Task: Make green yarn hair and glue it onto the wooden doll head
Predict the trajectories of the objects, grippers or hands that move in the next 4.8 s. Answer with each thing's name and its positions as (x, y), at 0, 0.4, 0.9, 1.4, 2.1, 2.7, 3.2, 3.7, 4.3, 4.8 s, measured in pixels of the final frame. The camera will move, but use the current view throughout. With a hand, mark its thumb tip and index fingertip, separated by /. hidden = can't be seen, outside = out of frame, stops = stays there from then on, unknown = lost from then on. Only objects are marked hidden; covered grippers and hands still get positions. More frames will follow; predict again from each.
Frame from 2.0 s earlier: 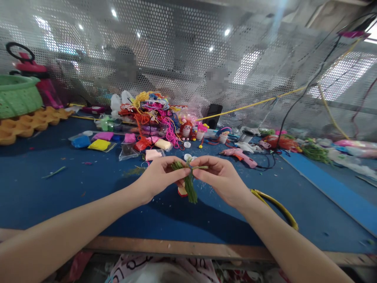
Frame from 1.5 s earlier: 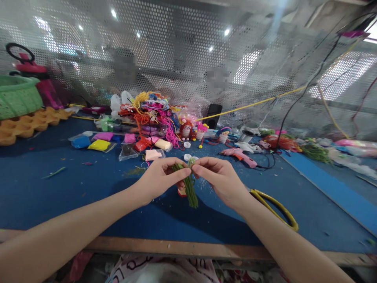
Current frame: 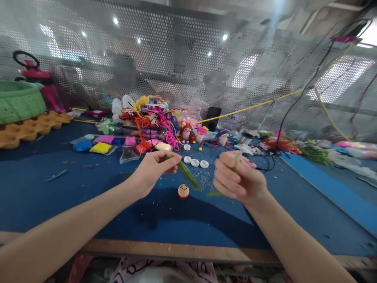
green yarn bundle: (184, 170) (188, 173) (192, 178) (193, 176) (192, 174) (194, 192) (193, 189) (180, 193) (174, 187) (172, 188)
large scissors with red and yellow handles: (260, 199) (260, 199) (260, 199) (260, 199) (260, 199) (260, 199) (260, 199) (260, 199) (252, 196) (250, 196)
left hand: (182, 157)/(180, 159) (189, 168)/(184, 155) (190, 173)/(189, 169) (192, 175)/(191, 165) (189, 173)/(191, 158) (199, 187)/(191, 166) (195, 168)/(202, 189) (189, 167)/(189, 179) (189, 168)/(183, 180) (181, 167)/(179, 181)
right hand: (237, 165)/(232, 171) (196, 169)/(196, 170) (192, 171)/(192, 172) (192, 169)/(192, 171) (192, 172)/(187, 175) (193, 186)/(193, 188) (192, 182)/(186, 187) (182, 203)/(177, 210) (210, 184)/(205, 188) (254, 206)/(257, 204)

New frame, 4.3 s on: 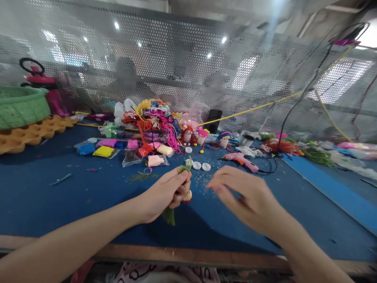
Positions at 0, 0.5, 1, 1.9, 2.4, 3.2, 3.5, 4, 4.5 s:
green yarn bundle: (177, 191) (175, 192) (180, 172) (184, 168) (183, 169) (188, 175) (186, 175) (189, 181) (189, 178)
large scissors with red and yellow handles: (255, 200) (252, 199) (257, 192) (238, 210) (239, 205) (241, 209) (241, 203) (237, 208) (238, 206)
left hand: (192, 172)/(186, 184) (184, 170)/(181, 185) (185, 168)/(186, 180) (185, 170)/(184, 182) (185, 169)/(186, 181) (191, 175)/(188, 190) (185, 174)/(184, 187) (187, 178)/(185, 196) (189, 176)/(180, 194)
right hand: (213, 188)/(208, 192) (257, 209)/(260, 208) (246, 199)/(257, 200) (226, 222)/(247, 227) (227, 220)/(245, 219) (230, 223)/(250, 225) (233, 223)/(248, 215) (229, 227)/(241, 217) (230, 221)/(250, 222)

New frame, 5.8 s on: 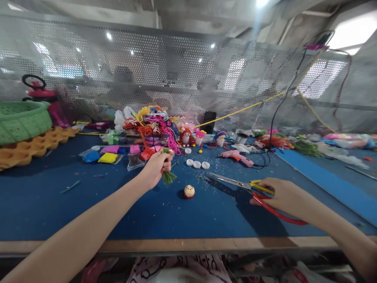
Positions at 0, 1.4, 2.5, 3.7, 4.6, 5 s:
green yarn bundle: (167, 167) (189, 164) (189, 165) (192, 170) (195, 171) (194, 172)
large scissors with red and yellow handles: (250, 187) (240, 186) stops
left hand: (173, 156)/(172, 155) (187, 154)/(191, 154) (189, 167)/(186, 162) (193, 169)/(191, 168) (196, 175)/(196, 170) (192, 168)/(194, 168)
right hand: (252, 195)/(257, 191) (236, 177)/(228, 167) (193, 169)/(191, 164) (195, 176)/(194, 167) (196, 176)/(196, 176) (197, 176)/(198, 174)

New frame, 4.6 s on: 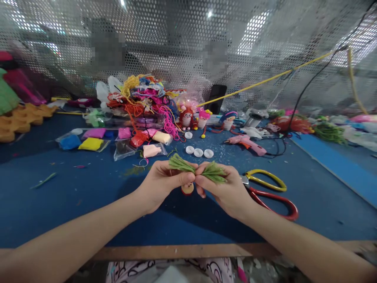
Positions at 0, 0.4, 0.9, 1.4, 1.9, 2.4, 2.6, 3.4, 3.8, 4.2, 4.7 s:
green yarn bundle: (196, 171) (195, 171) (195, 169) (191, 173) (193, 175) (194, 169) (195, 169) (195, 170) (196, 170) (199, 172) (203, 169)
left hand: (197, 177)/(197, 169) (191, 166)/(194, 164) (190, 164)/(193, 163) (193, 165)/(192, 175) (191, 162)/(185, 169) (189, 160)/(187, 160) (189, 161)/(187, 162) (193, 174)/(190, 169) (194, 174)/(189, 163) (191, 175)/(193, 168) (190, 171)/(192, 157)
right hand: (196, 178)/(197, 177) (198, 179)/(199, 174) (195, 178)/(197, 177) (191, 181)/(193, 183) (196, 178)/(197, 180) (199, 172)/(201, 172) (200, 169)/(201, 171) (193, 177)/(194, 180) (194, 178)/(192, 183) (193, 180)/(191, 184) (194, 177)/(191, 174)

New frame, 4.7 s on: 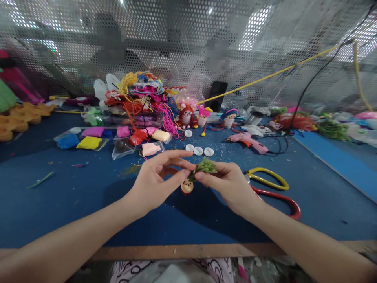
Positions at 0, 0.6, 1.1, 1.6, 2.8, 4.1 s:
green yarn bundle: (203, 168) (201, 173) (202, 175) (201, 174) (190, 165) (193, 164)
left hand: (190, 170)/(191, 155) (193, 175)/(181, 163) (198, 180)/(192, 171) (191, 173)/(193, 176) (189, 169)/(187, 169) (198, 184)/(197, 161)
right hand: (194, 176)/(190, 173) (192, 181)/(187, 165) (197, 172)/(194, 174) (194, 172)/(192, 172) (195, 182)/(204, 149) (200, 173)/(199, 168)

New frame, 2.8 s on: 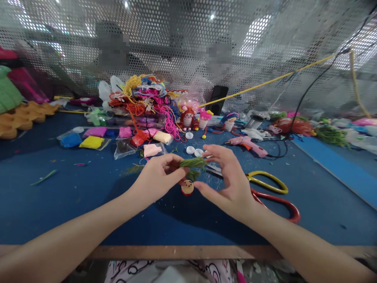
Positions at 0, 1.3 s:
left hand: (190, 170)/(188, 170) (199, 184)/(198, 162)
right hand: (196, 182)/(206, 151) (201, 174)/(200, 169)

